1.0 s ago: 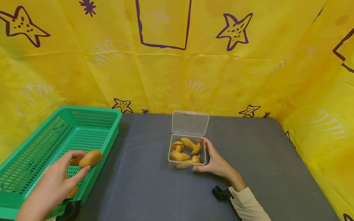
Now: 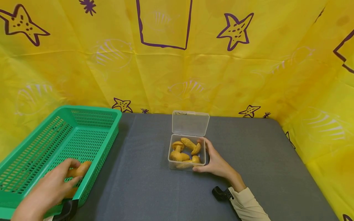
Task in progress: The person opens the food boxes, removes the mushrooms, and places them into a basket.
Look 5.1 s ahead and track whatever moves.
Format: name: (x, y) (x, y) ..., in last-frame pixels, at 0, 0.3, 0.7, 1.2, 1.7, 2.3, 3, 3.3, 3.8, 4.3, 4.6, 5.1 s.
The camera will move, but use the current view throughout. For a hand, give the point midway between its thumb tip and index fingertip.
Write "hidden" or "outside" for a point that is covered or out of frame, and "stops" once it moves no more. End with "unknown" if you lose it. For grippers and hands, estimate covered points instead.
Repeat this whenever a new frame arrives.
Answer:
yellow toy mushroom: (80, 171) (77, 179) stops
yellow toy mushroom: (179, 157) (179, 157) (179, 157) (179, 157) (179, 157) (179, 157) (179, 157) (179, 157) (182, 157) (181, 152) (180, 150) (174, 146)
left hand: (80, 171) (82, 167) (94, 161) (129, 157) (155, 155) (169, 156) (173, 153) (177, 153) (179, 154) (178, 154) (177, 150) (171, 145)

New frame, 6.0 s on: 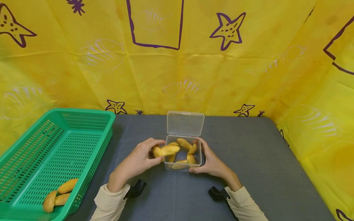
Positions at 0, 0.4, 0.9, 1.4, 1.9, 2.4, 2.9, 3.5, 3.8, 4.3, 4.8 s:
yellow toy mushroom: (166, 150) (164, 153) (156, 153) (135, 146) (110, 137) (100, 137) (92, 138) (89, 144) (89, 148) (89, 150) (88, 152)
left hand: (162, 152) (162, 156) (153, 157) (132, 149) (107, 140) (95, 140) (85, 141) (81, 147) (89, 143) (106, 143) (131, 144)

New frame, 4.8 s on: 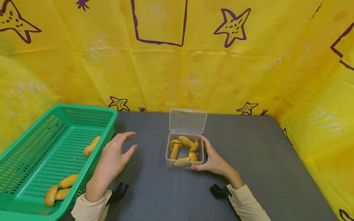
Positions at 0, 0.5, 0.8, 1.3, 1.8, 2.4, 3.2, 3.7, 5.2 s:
yellow toy mushroom: (189, 143) (189, 143) (189, 143) (189, 143) (189, 143) (190, 145) (189, 145) (179, 143) (166, 144)
left hand: (133, 141) (161, 143) (170, 143) (179, 143) (180, 144) (183, 145) (184, 144) (172, 143) (166, 143)

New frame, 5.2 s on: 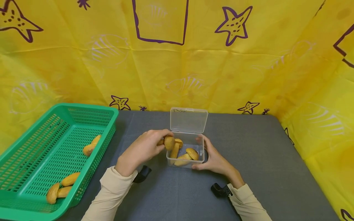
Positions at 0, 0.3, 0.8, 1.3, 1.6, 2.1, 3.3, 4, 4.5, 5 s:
yellow toy mushroom: (167, 142) (165, 142) (153, 139) (127, 136) (117, 139) (101, 145) (80, 155) (81, 160) (78, 166) (78, 166)
left hand: (167, 142) (165, 142) (150, 138) (126, 136) (114, 139) (99, 143) (77, 154) (80, 160) (85, 151) (104, 141)

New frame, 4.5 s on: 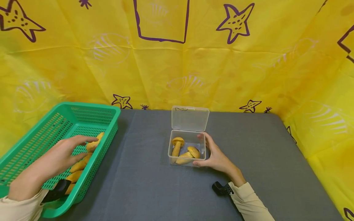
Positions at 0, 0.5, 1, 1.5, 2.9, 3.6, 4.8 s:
left hand: (88, 149) (107, 140) (132, 134) (150, 134) (179, 142) (177, 142) (178, 146)

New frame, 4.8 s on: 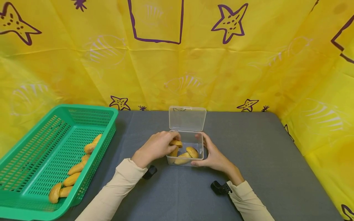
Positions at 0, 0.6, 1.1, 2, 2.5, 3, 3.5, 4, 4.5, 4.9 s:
yellow toy mushroom: (175, 148) (174, 145) (170, 146) (171, 150) (169, 150) (156, 146) (143, 143) (125, 136) (108, 132) (95, 131)
left hand: (176, 146) (173, 139) (167, 142) (169, 152) (165, 150) (153, 146) (140, 143) (120, 136) (102, 132) (88, 131)

